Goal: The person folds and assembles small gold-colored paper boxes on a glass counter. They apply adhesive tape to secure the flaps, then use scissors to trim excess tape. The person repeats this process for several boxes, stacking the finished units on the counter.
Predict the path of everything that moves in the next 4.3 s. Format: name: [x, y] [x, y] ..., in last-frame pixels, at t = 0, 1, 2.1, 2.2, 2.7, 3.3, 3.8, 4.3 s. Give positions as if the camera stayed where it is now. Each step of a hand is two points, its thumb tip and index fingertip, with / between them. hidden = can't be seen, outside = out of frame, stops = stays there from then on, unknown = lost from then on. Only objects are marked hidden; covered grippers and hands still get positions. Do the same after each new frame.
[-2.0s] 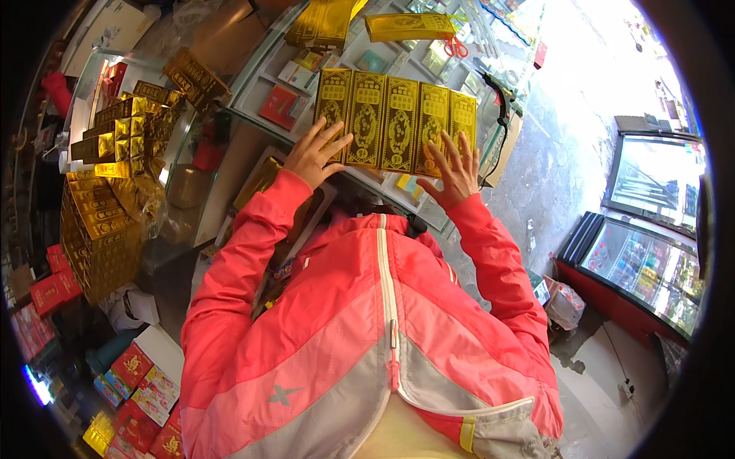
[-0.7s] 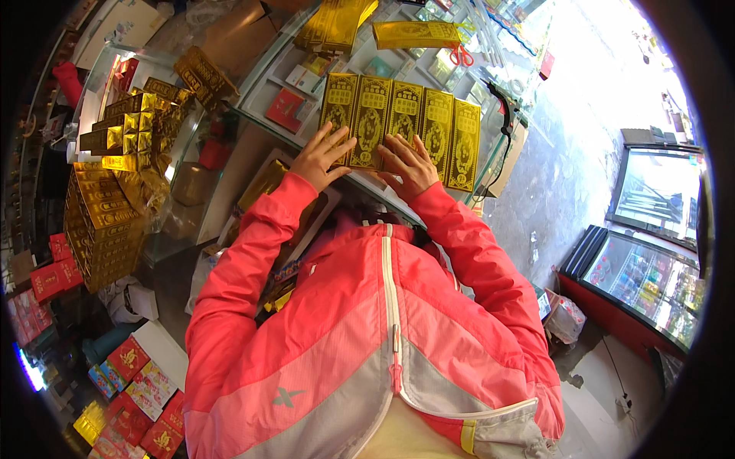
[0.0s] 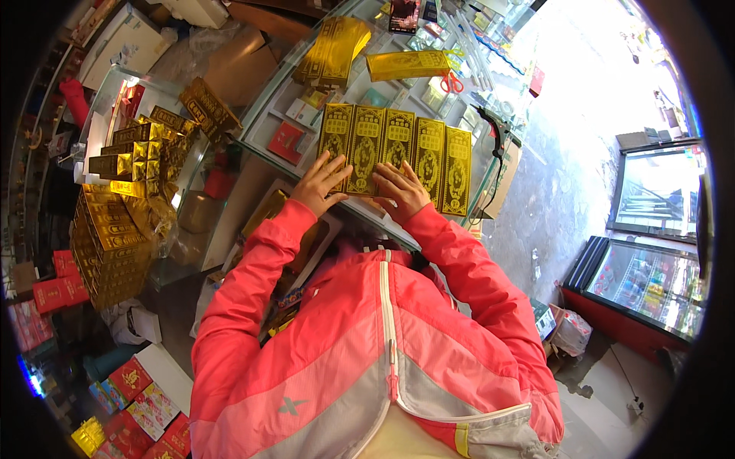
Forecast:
left hand: [343, 197]/[351, 168] [348, 200]/[352, 164] [404, 201]/[414, 173] [404, 201]/[414, 174] unknown
right hand: [376, 200]/[375, 174] [375, 200]/[374, 171] [443, 209]/[444, 181] [441, 208]/[443, 180] [437, 207]/[439, 177] stops

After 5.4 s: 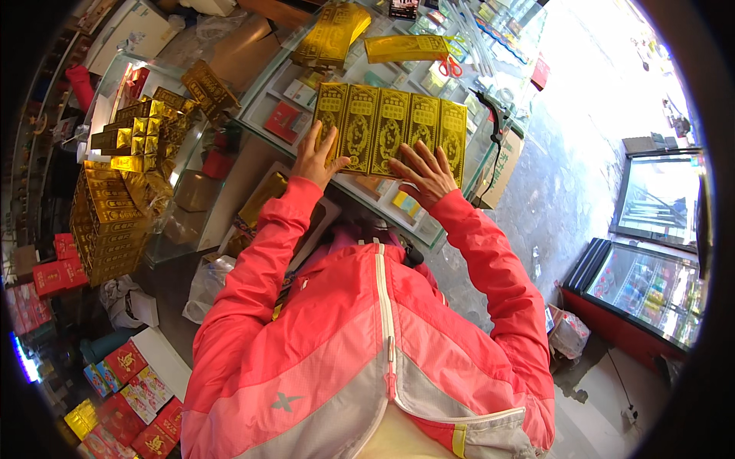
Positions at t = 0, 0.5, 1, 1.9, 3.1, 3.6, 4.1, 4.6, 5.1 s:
left hand: [349, 160]/[334, 127] [347, 160]/[334, 129] [348, 160]/[335, 127] [345, 174]/[343, 133] [358, 178]/[349, 129] [374, 178]/[378, 139] unknown

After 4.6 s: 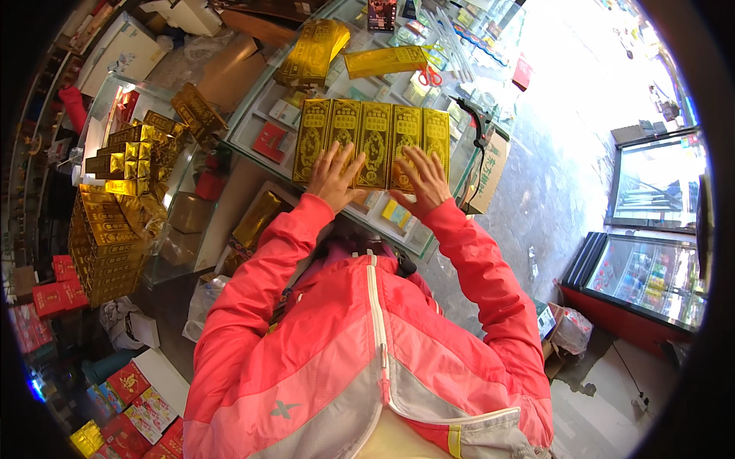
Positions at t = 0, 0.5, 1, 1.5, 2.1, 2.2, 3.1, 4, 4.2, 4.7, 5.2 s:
left hand: [362, 190]/[361, 153] [313, 155]/[292, 134] [313, 161]/[295, 139] [313, 162]/[295, 139] [315, 163]/[297, 139] [316, 163]/[297, 139] [314, 158]/[295, 135] [315, 156]/[292, 134] [313, 154]/[291, 134] [289, 143]/[273, 127] [298, 130]/[285, 112]
right hand: [397, 191]/[401, 158] [435, 190]/[441, 167] [435, 191]/[441, 167] [436, 191]/[444, 169] [436, 192]/[445, 169] [436, 191]/[445, 168] [435, 187]/[444, 165] [435, 185]/[451, 159] [438, 180]/[455, 155] [504, 115]/[502, 109] [487, 108]/[489, 95]

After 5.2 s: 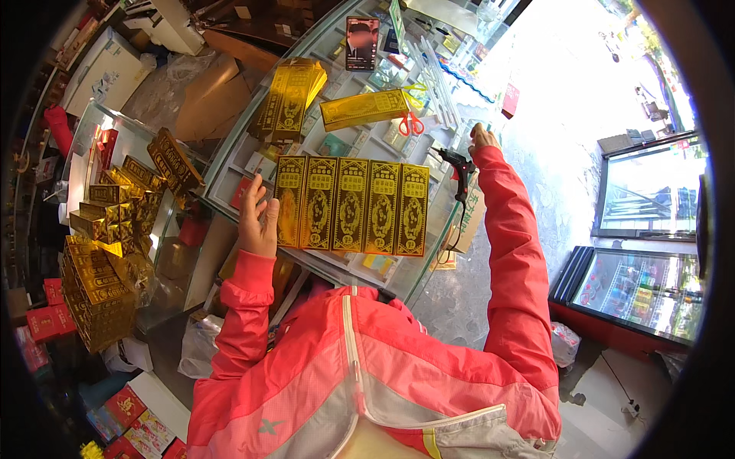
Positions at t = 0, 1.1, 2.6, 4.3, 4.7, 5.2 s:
roll of clear tape: hidden [360, 190] hidden [344, 216] [350, 229] [434, 217]
left hand: [273, 200]/[259, 178] [356, 209]/[365, 184] unknown
right hand: [471, 146]/[474, 133] [386, 206]/[393, 173] [339, 89]/[351, 78] [368, 226]/[356, 214] [359, 242]/[359, 230] [425, 221]/[428, 214]

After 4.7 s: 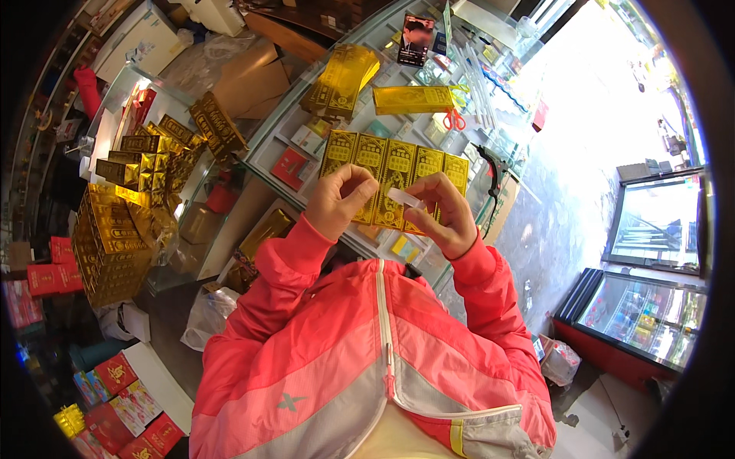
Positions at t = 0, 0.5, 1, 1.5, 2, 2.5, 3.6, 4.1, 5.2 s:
roll of clear tape: [404, 197] [471, 205] [486, 212] [484, 218] [477, 217] [476, 217] [473, 219] stops
left hand: [374, 184]/[373, 185] [339, 180]/[336, 183] [326, 180]/[321, 182] [327, 186]/[322, 188] [325, 188]/[318, 187] [327, 187]/[320, 187] [329, 188]/[313, 175] [345, 198]/[341, 180] [444, 246]/[452, 211]
right hand: [413, 209]/[413, 199] [462, 208]/[466, 202] [472, 211]/[478, 209] [471, 212]/[477, 212] [466, 211]/[474, 209] [465, 210]/[470, 210] [462, 212]/[464, 211] stops

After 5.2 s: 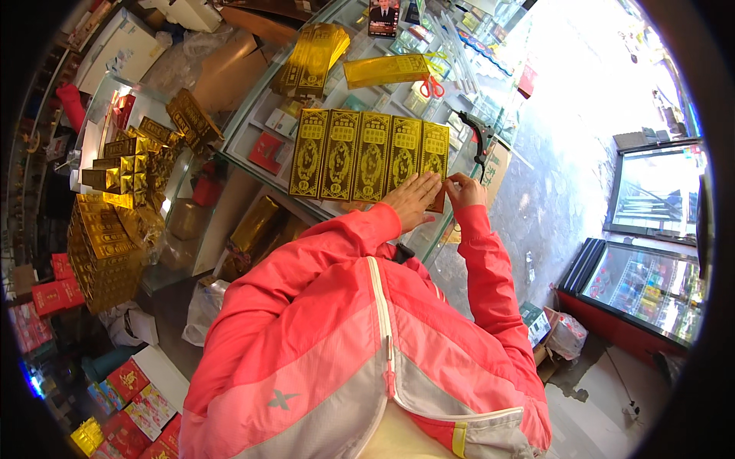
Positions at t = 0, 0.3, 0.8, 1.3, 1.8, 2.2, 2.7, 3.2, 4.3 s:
row of five gold paper boxes: [372, 157] [373, 158] [372, 157] [381, 153] [331, 150] [345, 163] [335, 172] [336, 172] [346, 161]
roll of clear tape: [457, 187] [457, 188] [459, 189] [477, 189] [272, 107] [286, 141] [286, 127] [285, 132] [435, 211]
left hand: [432, 219]/[438, 182] [383, 184]/[371, 146] [311, 167]/[291, 151] [299, 159]/[306, 158] [382, 197]/[401, 207] [377, 232]/[391, 235] [354, 187]/[312, 155] [355, 185]/[314, 156] [344, 187]/[304, 161]
right hand: [446, 182]/[447, 181] [447, 182]/[450, 180] [447, 181]/[448, 181] [480, 155]/[465, 169] [265, 93]/[278, 93] [276, 135]/[286, 136] [282, 128]/[285, 119] [273, 139]/[281, 131] [418, 207]/[430, 206]

